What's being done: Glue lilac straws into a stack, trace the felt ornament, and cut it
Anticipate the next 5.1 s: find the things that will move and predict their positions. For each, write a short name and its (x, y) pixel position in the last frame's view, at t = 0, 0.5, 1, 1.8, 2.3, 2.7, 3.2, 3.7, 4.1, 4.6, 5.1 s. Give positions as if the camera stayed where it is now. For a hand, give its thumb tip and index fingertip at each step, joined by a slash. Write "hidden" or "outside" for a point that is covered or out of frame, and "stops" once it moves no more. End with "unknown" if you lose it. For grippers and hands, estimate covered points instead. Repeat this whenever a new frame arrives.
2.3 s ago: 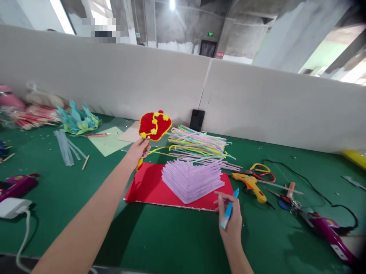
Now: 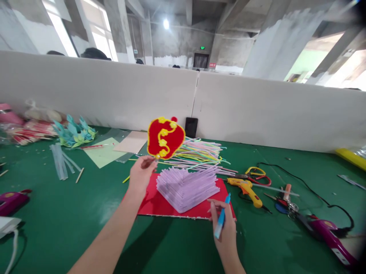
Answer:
red and yellow felt ornament: (166, 138) (145, 140) (147, 145) stops
blue marker pen: (222, 216) (222, 217) (233, 189) (244, 161) (253, 160) stops
yellow hot glue gun: (246, 188) (246, 188) (246, 188) (246, 188) (246, 188) (252, 190) (258, 191) stops
left hand: (157, 163)/(153, 161) (142, 154)/(141, 151) (154, 169)/(156, 164) (140, 166)/(141, 164) (132, 165)/(131, 164) (149, 167)/(147, 167) unknown

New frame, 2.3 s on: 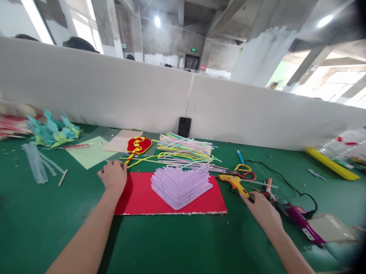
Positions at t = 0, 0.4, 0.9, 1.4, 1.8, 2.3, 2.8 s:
yellow hot glue gun: (236, 183) (240, 185) (245, 185) stops
left hand: (125, 165)/(123, 164) (142, 167)/(140, 167) unknown
right hand: (243, 192)/(248, 195) (245, 194)/(249, 197) (231, 192)/(232, 190) (199, 202)/(202, 186) (199, 201)/(201, 186) (204, 196)/(204, 182) unknown

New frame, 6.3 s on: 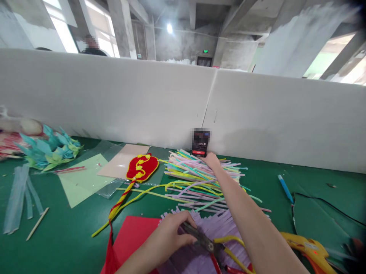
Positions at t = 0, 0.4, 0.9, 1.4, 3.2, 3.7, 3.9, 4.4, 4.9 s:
V-shaped stack of lilac straws: (209, 240) (209, 240) (209, 240) (209, 240) (209, 240) (209, 240) (209, 240) (199, 253) (202, 261)
red and yellow handled scissors: (209, 245) (220, 253) (225, 270) (259, 251) (284, 255) (278, 236) (274, 227) (263, 226) (254, 226)
left hand: (193, 243)/(195, 232) (203, 234)/(200, 229) (204, 227)/(199, 213) (159, 223)/(156, 216) (189, 192)/(186, 184) (187, 171)/(183, 163) (184, 177)/(180, 169) (161, 215)/(158, 209) (172, 222)/(168, 212)

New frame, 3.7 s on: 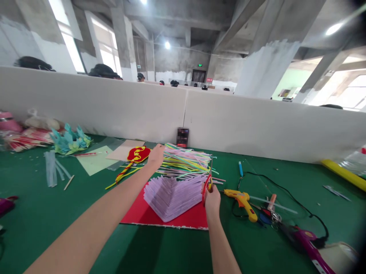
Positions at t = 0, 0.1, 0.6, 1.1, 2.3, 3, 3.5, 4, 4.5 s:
V-shaped stack of lilac straws: (171, 197) (171, 197) (172, 198) (173, 204) (170, 189) (184, 169) (169, 147) (165, 142) (173, 145)
red and yellow handled scissors: (210, 178) (211, 176) (206, 176) (202, 176) (211, 190) (229, 172) (204, 170) (183, 183) (183, 184)
left hand: (168, 153)/(166, 149) (166, 157)/(164, 153) (150, 179)/(148, 178) (157, 182)/(155, 179) (153, 173)/(155, 167) (169, 179)/(174, 176) (163, 154)/(163, 149) (157, 148)/(160, 142) (165, 152)/(169, 146)

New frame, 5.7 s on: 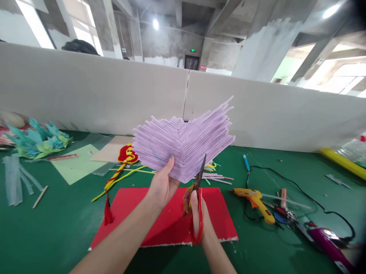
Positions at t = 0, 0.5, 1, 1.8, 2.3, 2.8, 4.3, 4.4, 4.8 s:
V-shaped stack of lilac straws: (183, 147) (185, 148) (184, 150) (182, 148) (189, 151) (186, 150) (189, 156) stops
red and yellow handled scissors: (197, 186) (200, 184) (200, 183) (200, 183) (201, 182) (202, 182) (207, 183) stops
left hand: (174, 157)/(176, 148) (176, 158)/(176, 149) (176, 159)/(176, 150) (174, 157)/(175, 149) (181, 160)/(180, 152) (177, 158)/(177, 150) (183, 164)/(182, 155) stops
right hand: (191, 191)/(184, 197) (195, 189)/(189, 203) (193, 190)/(191, 205) (191, 191)/(193, 206) unknown

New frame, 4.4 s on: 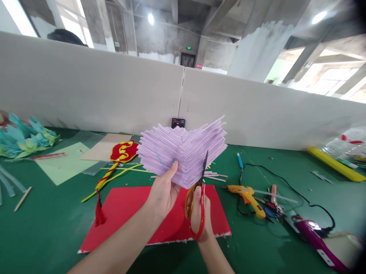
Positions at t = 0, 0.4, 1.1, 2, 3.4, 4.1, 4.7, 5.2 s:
V-shaped stack of lilac straws: (183, 155) (183, 154) (184, 153) (190, 159) (185, 161) (188, 162) (188, 162) (180, 152)
red and yellow handled scissors: (202, 180) (201, 179) (200, 179) (207, 178) (205, 178) (209, 177) (210, 176) (201, 179)
left hand: (178, 162)/(177, 153) (177, 161)/(176, 153) (177, 161)/(179, 157) (183, 166)/(183, 159) (183, 167)/(183, 160) (184, 168)/(183, 159) (185, 168)/(183, 161) (173, 157)/(170, 148)
right hand: (196, 186)/(189, 201) (195, 186)/(191, 203) (190, 185)/(182, 199) (204, 182)/(194, 201) (203, 182)/(195, 202) (212, 179)/(197, 198) (209, 180)/(198, 198) (207, 183)/(189, 195)

